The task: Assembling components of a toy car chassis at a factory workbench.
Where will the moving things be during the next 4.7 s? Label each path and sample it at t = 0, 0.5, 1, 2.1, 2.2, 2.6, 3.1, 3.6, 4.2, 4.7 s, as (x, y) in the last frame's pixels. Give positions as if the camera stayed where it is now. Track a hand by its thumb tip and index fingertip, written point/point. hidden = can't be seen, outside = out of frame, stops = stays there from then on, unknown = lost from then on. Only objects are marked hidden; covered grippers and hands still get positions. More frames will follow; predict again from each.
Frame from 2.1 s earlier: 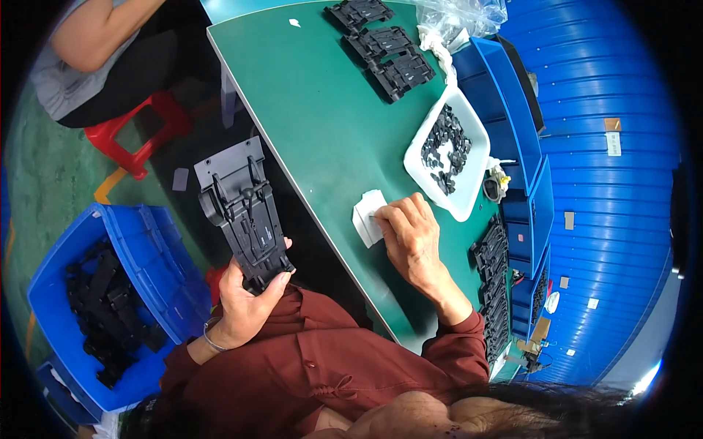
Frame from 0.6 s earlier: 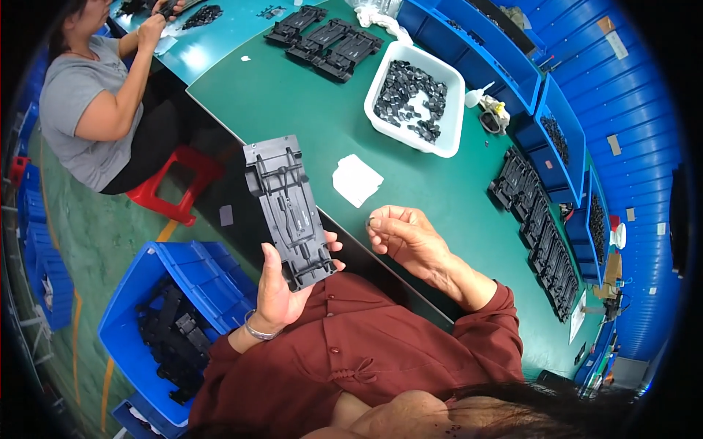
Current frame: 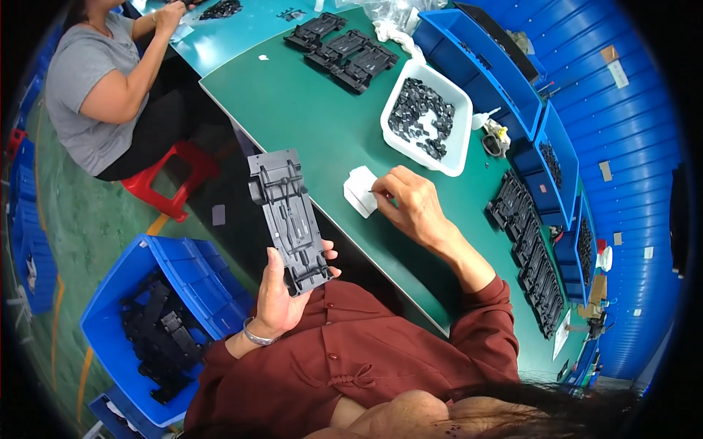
black toy car chassis: (290, 223) (292, 219) (293, 221) (319, 225) (319, 226) (284, 241) (239, 258) stops
small black plastic part: (370, 191) (370, 187) (367, 223) (352, 263) (351, 264) (326, 270) (279, 275) (274, 278) stops
left hand: (262, 246)/(313, 230) (264, 241)/(315, 228) (262, 239)/(317, 228) (280, 244)/(338, 244) (280, 244)/(338, 243) (260, 266)/(310, 254) (221, 286)/(266, 265) (213, 289)/(258, 265) (214, 288)/(259, 266) (219, 289)/(261, 267)
right hand: (379, 194)/(383, 192) (386, 194)/(384, 192) (375, 228)/(377, 221) (360, 267)/(362, 263) (360, 266)/(363, 262) (337, 267)/(338, 264) (290, 271)/(287, 270) (285, 277)/(282, 276) stops

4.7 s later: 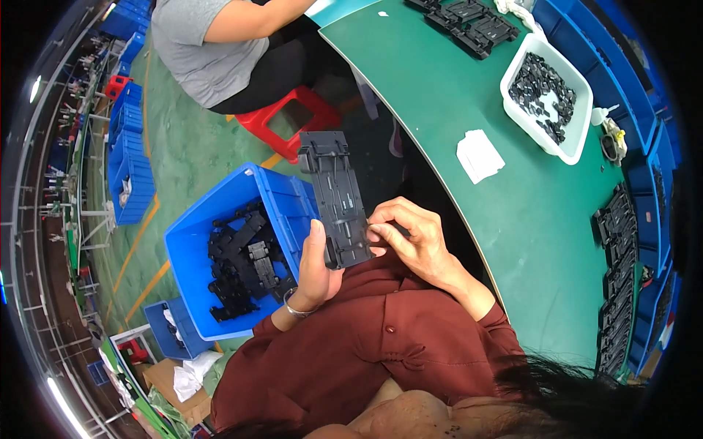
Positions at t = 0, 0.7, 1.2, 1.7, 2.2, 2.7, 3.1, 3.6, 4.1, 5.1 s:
black toy car chassis: (336, 200) (343, 199) (348, 198) (350, 200) (349, 200) (351, 203) (353, 202) (354, 201) stops
small black plastic part: (368, 225) (372, 231) (376, 230) (374, 233) (374, 236) (376, 237) (378, 237) (377, 235) (375, 230) (371, 230)
left hand: (308, 220)/(357, 210) (322, 234)/(356, 217) (319, 228)/(359, 218) (319, 232)/(355, 223) (322, 230)/(357, 228) (324, 231)/(358, 227) (325, 229)/(361, 226) (326, 227)/(360, 228) (320, 217)/(365, 206) (321, 215)/(359, 207)
right hand: (376, 226)/(377, 222) (382, 230)/(382, 222) (387, 233)/(384, 222) (385, 235)/(384, 226) (386, 238)/(383, 229) (388, 238)/(384, 230) (389, 238)/(386, 230) (390, 242)/(385, 228) (387, 234)/(385, 223) (382, 231)/(379, 223)

